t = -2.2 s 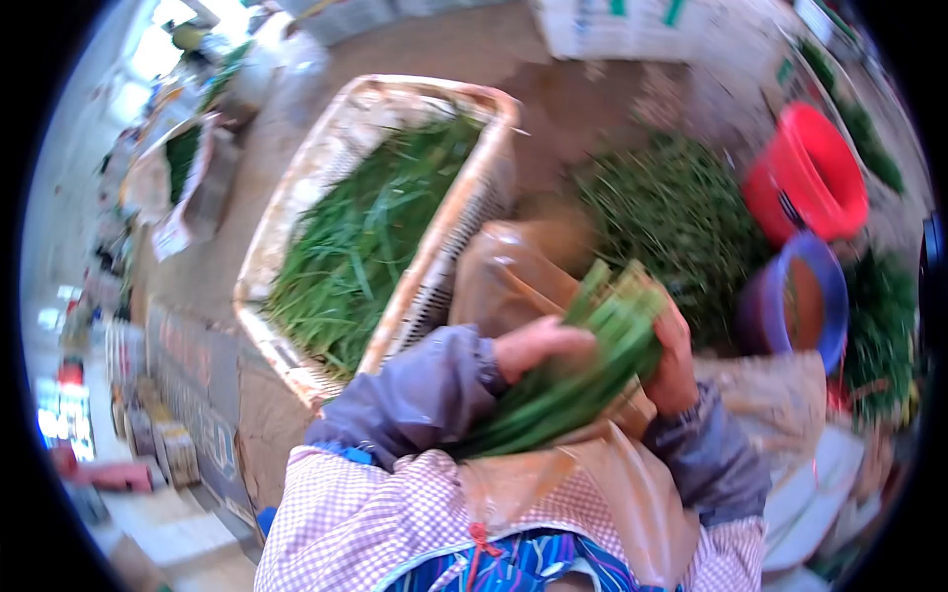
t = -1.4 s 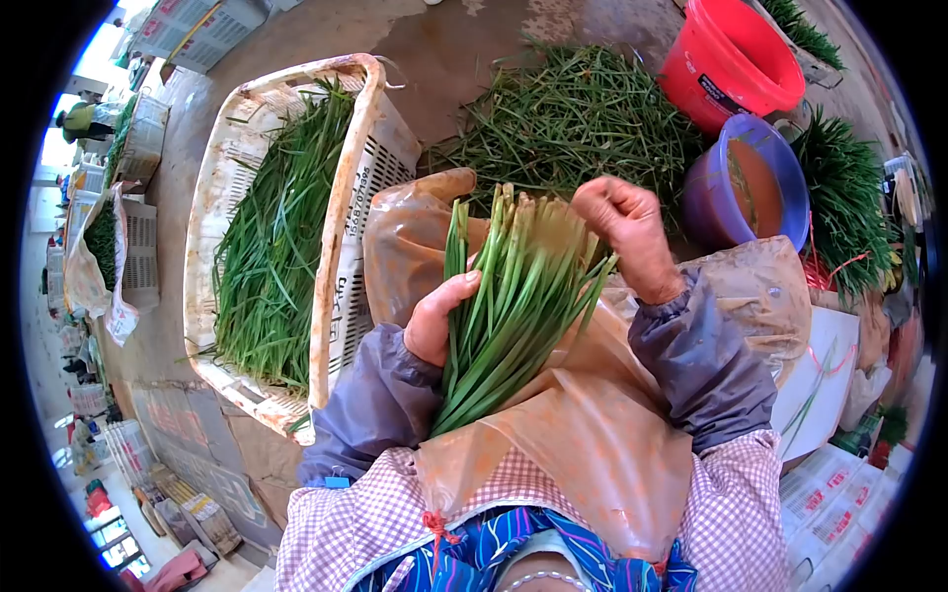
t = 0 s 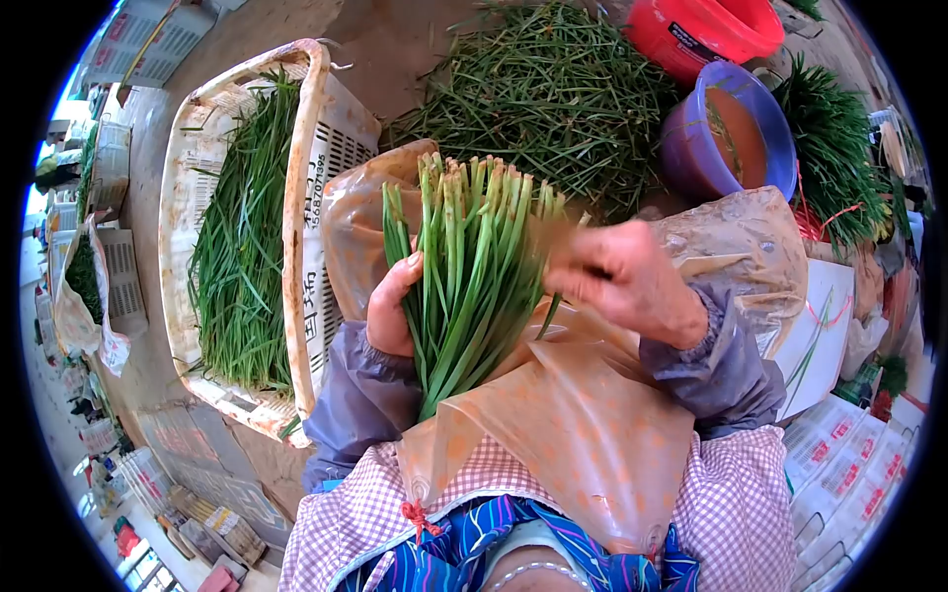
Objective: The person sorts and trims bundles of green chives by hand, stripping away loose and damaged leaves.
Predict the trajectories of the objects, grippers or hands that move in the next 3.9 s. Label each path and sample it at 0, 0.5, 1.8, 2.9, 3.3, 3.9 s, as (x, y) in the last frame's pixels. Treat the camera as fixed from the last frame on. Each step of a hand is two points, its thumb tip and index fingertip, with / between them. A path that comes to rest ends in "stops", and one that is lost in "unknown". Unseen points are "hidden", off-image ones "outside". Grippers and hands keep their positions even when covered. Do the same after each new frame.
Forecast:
left hand: (413, 262)/(446, 234) (416, 263)/(451, 233) (446, 273)/(466, 231) (491, 282)/(482, 229) (461, 271)/(481, 228) (466, 261)/(473, 233)
right hand: (556, 284)/(560, 272) (790, 92)/(772, 88) (525, 171)/(522, 149) (465, 198)/(455, 175) (467, 197)/(462, 192) (500, 128)/(501, 126)

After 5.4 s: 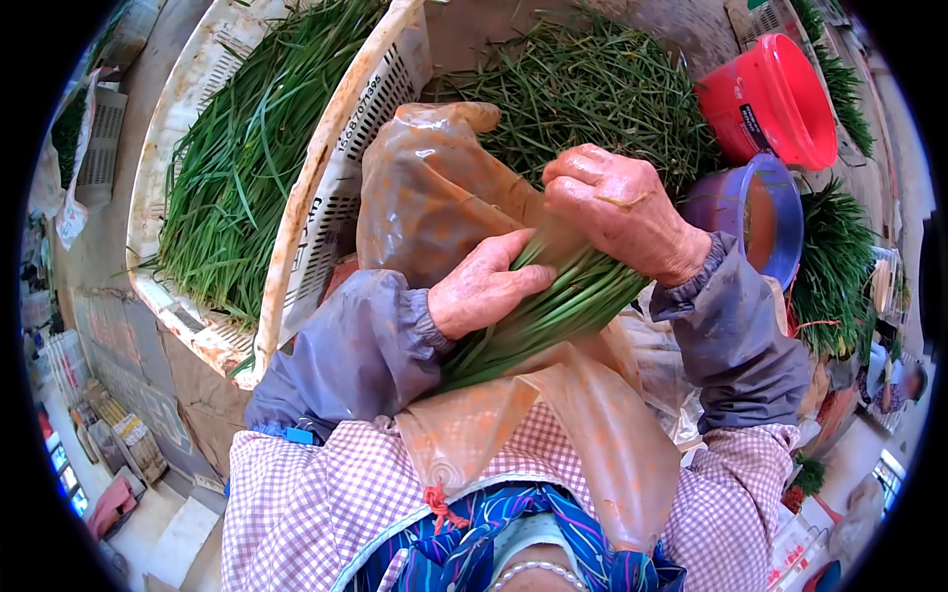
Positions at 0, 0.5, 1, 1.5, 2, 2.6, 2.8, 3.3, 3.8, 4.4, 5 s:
bunch of green chives: (554, 303) (555, 305) (551, 297) (558, 298) (554, 288) (538, 296) (531, 300) (550, 298) (553, 282) (562, 287) (546, 301)
left hand: (552, 275)/(566, 252) (555, 273)/(568, 255) (549, 265)/(567, 245) (565, 276)/(565, 237) (547, 261)/(552, 233) (528, 246)/(540, 233) (531, 246)/(546, 232) (566, 285)/(561, 236) (552, 271)/(549, 221) (568, 303)/(553, 212) (551, 257)/(566, 227)
right hand: (565, 214)/(562, 197) (574, 217)/(571, 205) (643, 112)/(646, 121) (588, 201)/(583, 184) (686, 155)/(686, 150) (628, 278)/(635, 273) (601, 286)/(605, 270) (670, 175)/(659, 181) (692, 233)/(655, 177) (708, 252)/(639, 197) (651, 253)/(642, 205)

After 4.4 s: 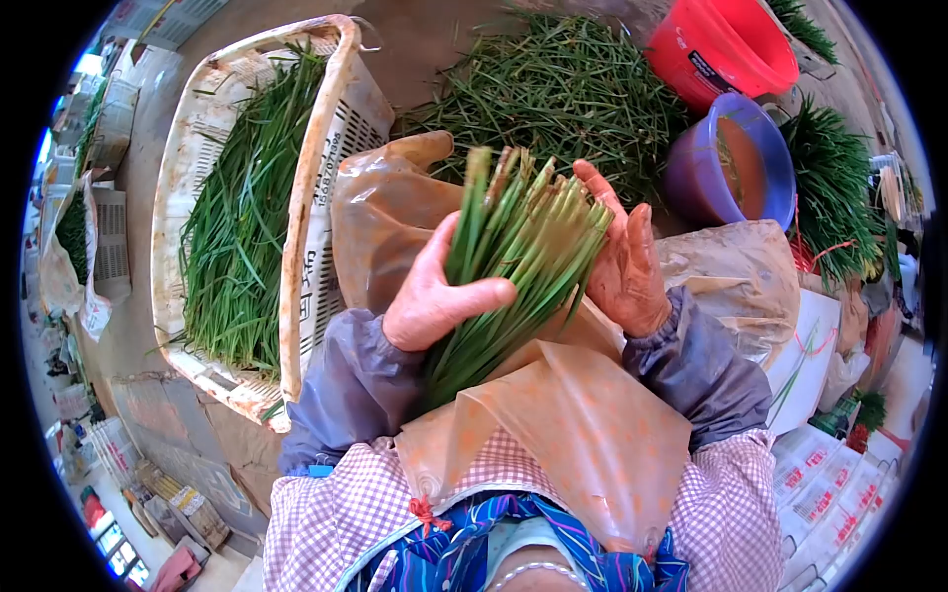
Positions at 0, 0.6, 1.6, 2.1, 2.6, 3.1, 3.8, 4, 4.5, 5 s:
bunch of green chives: (511, 274) (503, 291) (493, 297) (501, 298) (514, 276) (512, 278) (541, 244) (602, 168) (645, 180) (639, 192)
left hand: (513, 286)/(491, 209) (492, 250)/(511, 219) (487, 253)/(511, 215) (508, 272)/(512, 216) (493, 271)/(506, 228) (516, 247)/(507, 204) (567, 235)/(564, 162) (487, 68)/(478, 29) (495, 117)/(506, 104) (523, 222)/(519, 206)
right hand: (644, 199)/(571, 171) (589, 218)/(574, 177) (528, 225)/(519, 208) (521, 228)/(514, 210) (644, 111)/(655, 86) (603, 205)/(567, 165) (664, 83)/(654, 53) (739, 63)/(740, 48) (780, 124)/(781, 114) (795, 141)/(786, 125)

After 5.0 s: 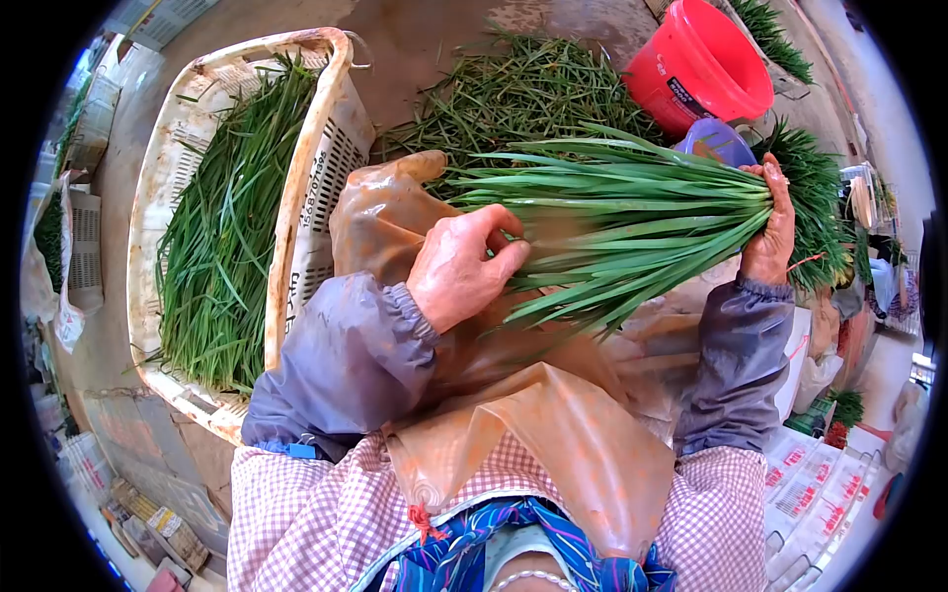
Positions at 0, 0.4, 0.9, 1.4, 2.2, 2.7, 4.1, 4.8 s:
bunch of green chives: (622, 219) (623, 229) (618, 234) (619, 237) (571, 186) (547, 148) (568, 152) (553, 162)
left hand: (518, 250)/(513, 235) (543, 278)/(536, 252) (552, 269)/(544, 265) (437, 155)/(457, 157) (527, 237)/(588, 260) (504, 262)/(559, 276) (514, 329)/(555, 292) (512, 307)/(567, 270)
right hand: (772, 171)/(764, 155) (771, 183)/(766, 168) (755, 185)/(753, 174) (764, 187)/(766, 176) (501, 357)/(478, 363) (490, 381)/(462, 375) (661, 182)/(669, 174) (691, 213)/(680, 213)

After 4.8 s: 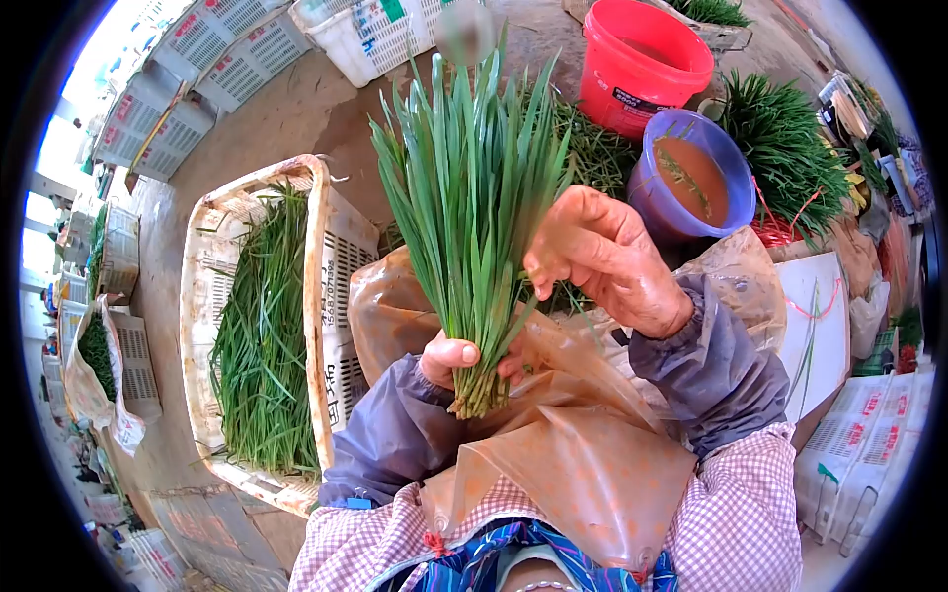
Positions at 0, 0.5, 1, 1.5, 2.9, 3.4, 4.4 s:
bunch of green chives: (474, 229) (464, 244) (457, 241) (452, 253) (429, 240) (463, 233) (425, 229)
left hand: (468, 354)/(520, 312) (456, 351)/(528, 293) (449, 351)/(517, 307) (456, 341)/(517, 290) (481, 326)/(504, 271) (475, 332)/(520, 278) (478, 312)/(492, 276)
right hand: (567, 231)/(562, 235) (686, 324)/(677, 286) (526, 329)/(528, 320) (604, 276)/(602, 251) (517, 341)/(521, 336) (509, 357)/(512, 361) (569, 279)/(577, 270)

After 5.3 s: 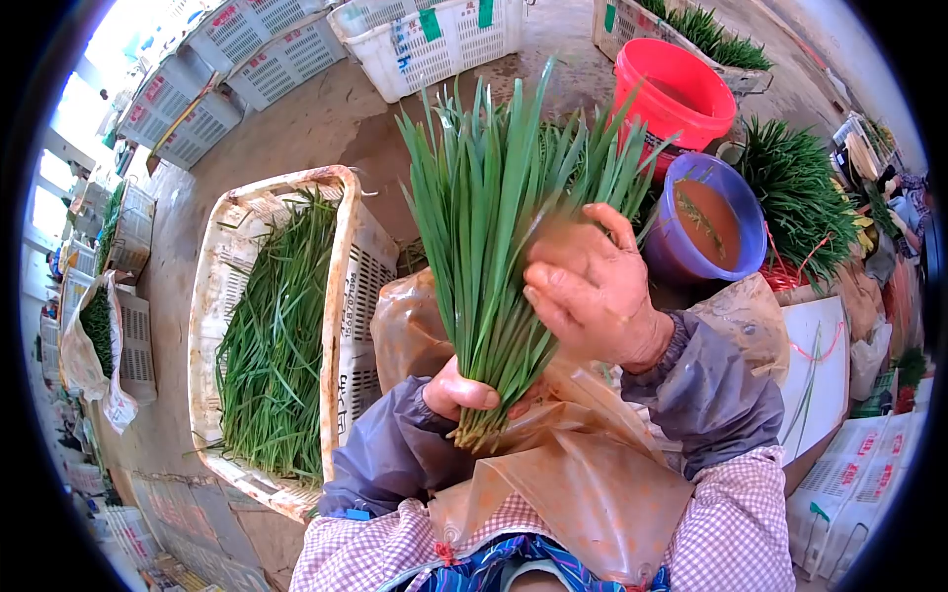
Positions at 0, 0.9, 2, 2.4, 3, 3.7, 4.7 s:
bunch of green chives: (496, 252) (488, 297) (469, 312) (448, 307) (456, 291) (485, 298) (505, 306)
left hand: (493, 402)/(538, 361) (464, 431)/(528, 394) (456, 442)/(494, 411) (421, 434)/(464, 409) (421, 430)/(470, 399) (481, 442)/(510, 401) (496, 441)/(536, 382)
right hand: (544, 285)/(541, 274) (530, 288)/(529, 266) (515, 320)/(507, 304) (683, 199)/(672, 187) (563, 254)/(560, 243) (624, 253)/(621, 258) (562, 178)/(553, 179)

